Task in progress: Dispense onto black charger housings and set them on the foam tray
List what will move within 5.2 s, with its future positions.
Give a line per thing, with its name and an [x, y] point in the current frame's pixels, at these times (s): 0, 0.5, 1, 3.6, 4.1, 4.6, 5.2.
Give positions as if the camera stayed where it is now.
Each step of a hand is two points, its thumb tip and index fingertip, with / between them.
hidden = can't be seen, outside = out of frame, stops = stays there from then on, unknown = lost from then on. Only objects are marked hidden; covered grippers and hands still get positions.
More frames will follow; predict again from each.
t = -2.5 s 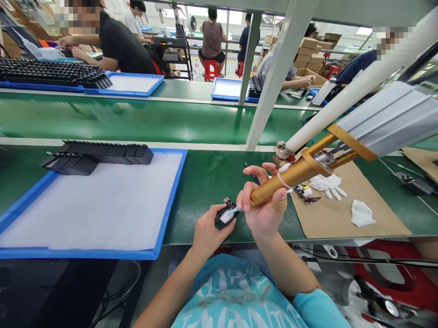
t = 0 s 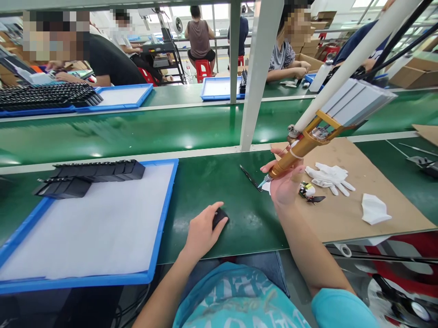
gold pneumatic glue dispenser: [311, 138] [312, 140] [309, 142] hidden hidden [288, 137] [295, 134]
black charger housing: [220, 219] [215, 226] [210, 230] hidden hidden hidden hidden
left hand: [226, 219]/[223, 205] [209, 210]/[220, 204] [206, 222]/[208, 206] [171, 168]/[168, 161] [218, 150]/[214, 146] stops
right hand: [304, 165]/[287, 152] [298, 166]/[288, 152] [291, 166]/[285, 153] unknown

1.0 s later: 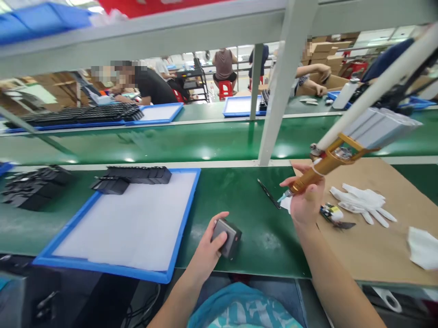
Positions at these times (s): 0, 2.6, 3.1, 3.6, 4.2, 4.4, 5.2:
gold pneumatic glue dispenser: [332, 160] hidden hidden [309, 155] [317, 152] [317, 151] [314, 154]
left hand: [224, 230]/[226, 214] [195, 176]/[192, 169] [237, 162]/[233, 158] stops

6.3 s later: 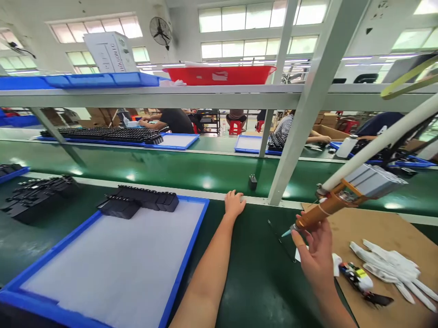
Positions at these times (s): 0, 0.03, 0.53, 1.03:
gold pneumatic glue dispenser: [334, 202] [334, 203] [324, 199] [322, 200]
black charger housing: [253, 182] [253, 182] [253, 182] [262, 176]
left hand: [244, 199]/[243, 194] [244, 200]/[243, 194] [252, 182]/[239, 172] [245, 167]/[250, 167]

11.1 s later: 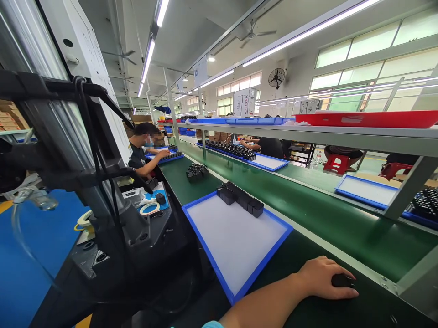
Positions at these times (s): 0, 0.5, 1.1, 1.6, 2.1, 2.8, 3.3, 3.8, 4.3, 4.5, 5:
black charger housing: [342, 282] [344, 287] [305, 242] [312, 245] [312, 245] [311, 246] [309, 246] [314, 253] [317, 258] [316, 258] [321, 259]
black charger housing with white insert: hidden hidden [412, 263] [412, 263] [370, 240] [375, 301] [375, 301] hidden hidden hidden hidden
left hand: [366, 304]/[358, 282] [360, 309]/[359, 281] [312, 246]/[309, 232] [372, 267]/[353, 232] [374, 249]/[342, 218] [349, 278]/[349, 252] [312, 251]/[310, 241] [317, 261]/[320, 248] [319, 258]/[311, 243] [319, 259]/[309, 241] [320, 254]/[311, 240]

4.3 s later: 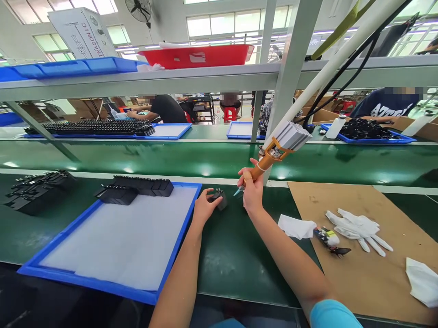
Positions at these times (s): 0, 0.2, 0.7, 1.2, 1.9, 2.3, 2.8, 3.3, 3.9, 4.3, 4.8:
black charger housing: [218, 200] [217, 200] [221, 198] [225, 204] [222, 205] [226, 207] [224, 205] [222, 198] [225, 199] [230, 201] [230, 199]
left hand: [221, 198]/[215, 190] [221, 198]/[213, 190] [220, 195]/[215, 187] [225, 202]/[225, 197] [227, 210]/[228, 197] [227, 204]/[229, 197] [228, 212]/[227, 202] [228, 204]/[226, 194] [229, 205]/[226, 196] [237, 206]/[234, 195] [236, 204]/[232, 196]
right hand: [246, 169]/[252, 158] [244, 171]/[252, 158] [244, 170]/[251, 159] [244, 170]/[249, 161] [245, 170]/[249, 162] [244, 171]/[248, 162] [244, 171]/[247, 163] [247, 170]/[248, 170] [248, 172]/[249, 167] [243, 175]/[246, 170] [244, 174]/[249, 167]

